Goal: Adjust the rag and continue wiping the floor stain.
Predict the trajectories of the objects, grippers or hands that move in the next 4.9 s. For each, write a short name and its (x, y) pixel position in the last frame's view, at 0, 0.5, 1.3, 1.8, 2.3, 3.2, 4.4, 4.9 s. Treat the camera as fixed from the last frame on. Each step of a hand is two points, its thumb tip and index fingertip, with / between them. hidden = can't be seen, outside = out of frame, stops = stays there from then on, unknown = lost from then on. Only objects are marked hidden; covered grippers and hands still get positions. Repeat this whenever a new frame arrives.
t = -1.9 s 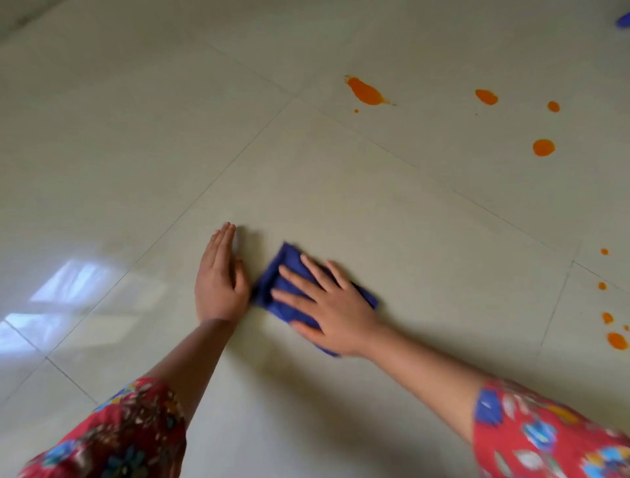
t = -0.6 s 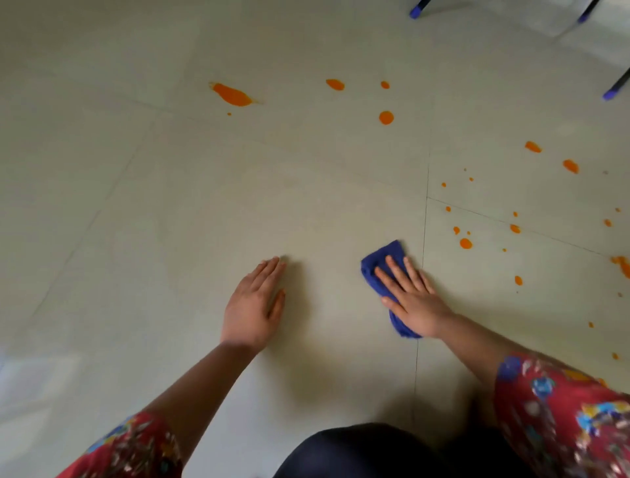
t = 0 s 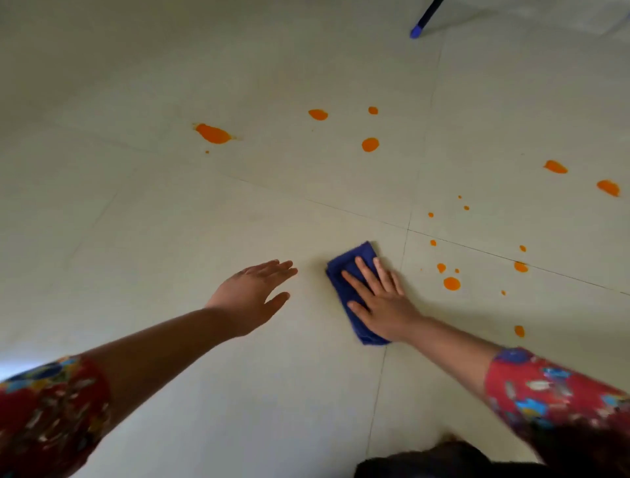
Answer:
blue cloth rag: (362, 293) (407, 288) (465, 280) (473, 247) (450, 234) (435, 227) (530, 258) (526, 270)
left hand: (288, 287)/(298, 259) (362, 268)/(357, 245) (393, 253)/(389, 228) (385, 253)/(387, 229) (386, 254)/(387, 229) (384, 255)/(387, 230) (459, 295)/(451, 248) (461, 294)/(451, 248)
right hand: (348, 306)/(345, 273) (389, 287)/(392, 260) (451, 275)/(452, 250) (459, 240)/(462, 219) (438, 233)/(434, 211) (425, 228)/(418, 206) (518, 246)/(526, 233) (512, 262)/(521, 247)

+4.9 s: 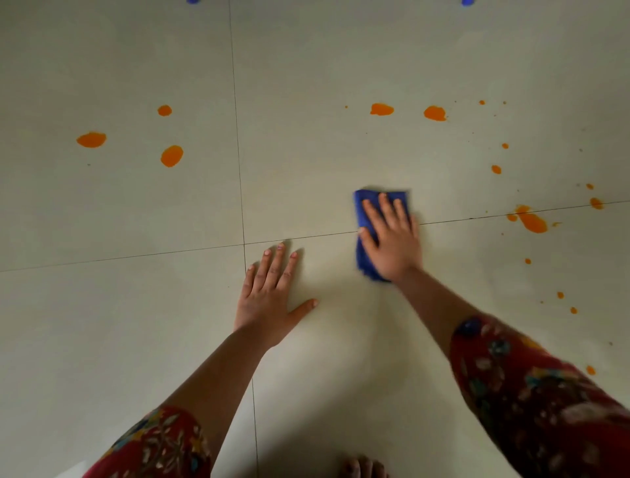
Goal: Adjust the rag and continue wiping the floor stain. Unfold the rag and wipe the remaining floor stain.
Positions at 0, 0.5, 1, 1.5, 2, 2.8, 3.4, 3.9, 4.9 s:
blue cloth rag: (382, 234) (333, 239) (233, 282) (192, 245) (73, 206) outside (64, 242) (73, 275) (36, 199)
left hand: (315, 298)/(292, 248) (263, 324)/(270, 281) (166, 317)/(167, 314) (159, 205)/(181, 230) (33, 179)/(56, 181) outside (8, 241)/(18, 267) outside/(25, 249) outside
right hand: (365, 232)/(372, 209) (317, 238)/(319, 215) (248, 244)/(217, 244) (187, 215)/(160, 216) (90, 166)/(59, 159) (28, 263)/(5, 230) (79, 167)/(65, 179) (118, 229)/(120, 238) (116, 177)/(75, 129)

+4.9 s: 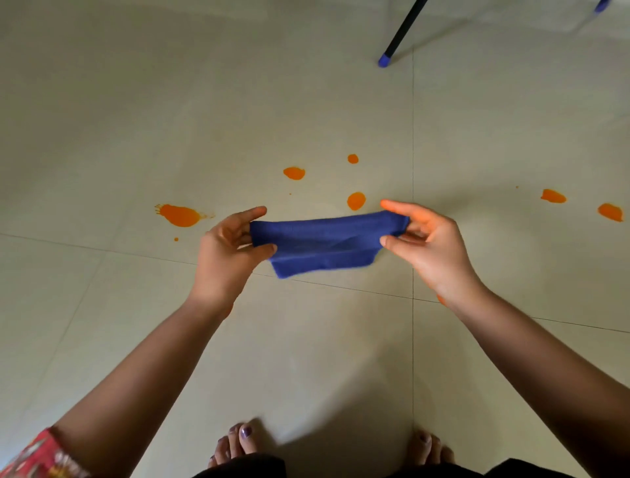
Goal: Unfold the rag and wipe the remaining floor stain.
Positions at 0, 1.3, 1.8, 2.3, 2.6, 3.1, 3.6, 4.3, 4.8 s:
blue cloth rag: (327, 243) (303, 286) (236, 277) (234, 287) (189, 208) (184, 199) (216, 181) (161, 234) (184, 251)
left hand: (270, 247)/(266, 209) (262, 278)/(262, 273) (155, 277)/(156, 261) (130, 264)/(121, 244) (126, 262)/(116, 243) (129, 262)/(119, 244) (134, 261)/(121, 243) (129, 261)/(104, 245) (119, 258)/(108, 244)
right hand: (385, 239)/(382, 202) (346, 279)/(320, 270) (237, 287)/(224, 269) (211, 305)/(192, 284) (163, 221)/(160, 197) (167, 205)/(159, 187) (197, 184)/(197, 168) (147, 245)/(127, 236) (166, 262)/(151, 247)

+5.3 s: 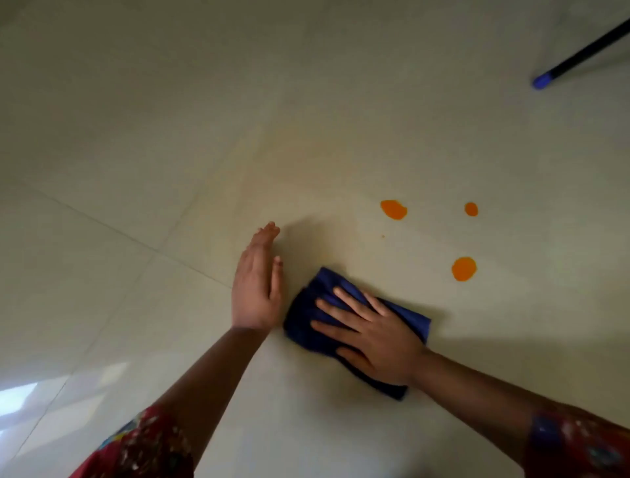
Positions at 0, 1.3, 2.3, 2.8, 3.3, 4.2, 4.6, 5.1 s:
blue cloth rag: (354, 331) (435, 190) (494, 198) (537, 225) (376, 156) (451, 154) (495, 266) (406, 277)
left hand: (278, 257)/(277, 231) (336, 224)/(332, 199) (336, 224)/(323, 195) (343, 205)/(341, 177) (342, 204)/(334, 174) stops
right hand: (336, 342)/(317, 314) (406, 183)/(411, 158) (469, 185)/(485, 163) (516, 207)/(535, 190) (355, 157)/(350, 138) (425, 146)/(435, 126) (467, 255)/(474, 231) (383, 280)/(372, 250)

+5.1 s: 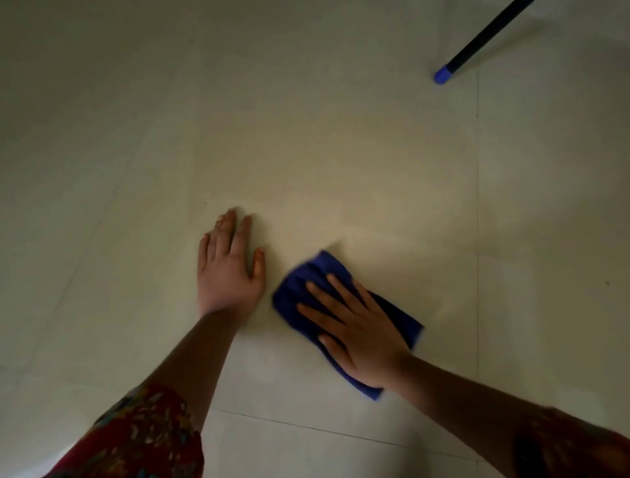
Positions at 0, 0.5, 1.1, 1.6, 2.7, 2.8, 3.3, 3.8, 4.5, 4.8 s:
blue cloth rag: (345, 321) (305, 283) (246, 326) (317, 378) outside (560, 474) outside outside outside outside
left hand: (258, 251)/(245, 218) (238, 262)/(223, 226) (145, 324)/(125, 293) (162, 325)/(137, 292) (385, 417)/(389, 365) (401, 430)/(405, 376) outside/(502, 450) outside outside outside
right hand: (320, 329)/(303, 298) (279, 293)/(265, 263) (231, 349)/(201, 335) (301, 405)/(271, 385) (511, 474)/(499, 425) (547, 463)/(538, 407) outside outside outside outside

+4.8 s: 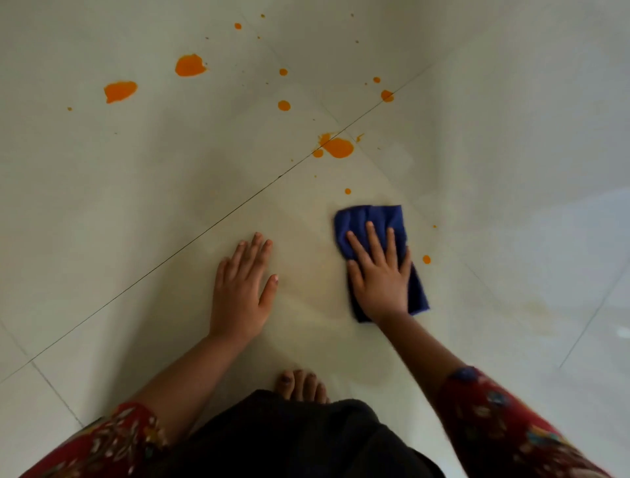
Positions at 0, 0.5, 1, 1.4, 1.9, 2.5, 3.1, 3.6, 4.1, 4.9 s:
blue cloth rag: (378, 262) (384, 288) (428, 242) (431, 222) (378, 219) (328, 275) (337, 222) (240, 210) (284, 140) (372, 127)
left hand: (273, 277)/(267, 245) (285, 284)/(284, 250) (283, 269)/(277, 233) (269, 264)/(259, 229) (268, 264)/(259, 229) (248, 262)/(253, 242) (154, 253)/(178, 227) (148, 245)/(165, 226) (170, 176)/(184, 165) (280, 142)/(271, 107)
right hand: (352, 261)/(354, 233) (357, 290)/(361, 259) (404, 229)/(420, 209) (404, 208)/(420, 188) (348, 216)/(356, 190) (311, 288)/(297, 262) (315, 222)/(313, 196) (242, 173)/(229, 173) (300, 98)/(289, 94) (352, 108)/(365, 84)

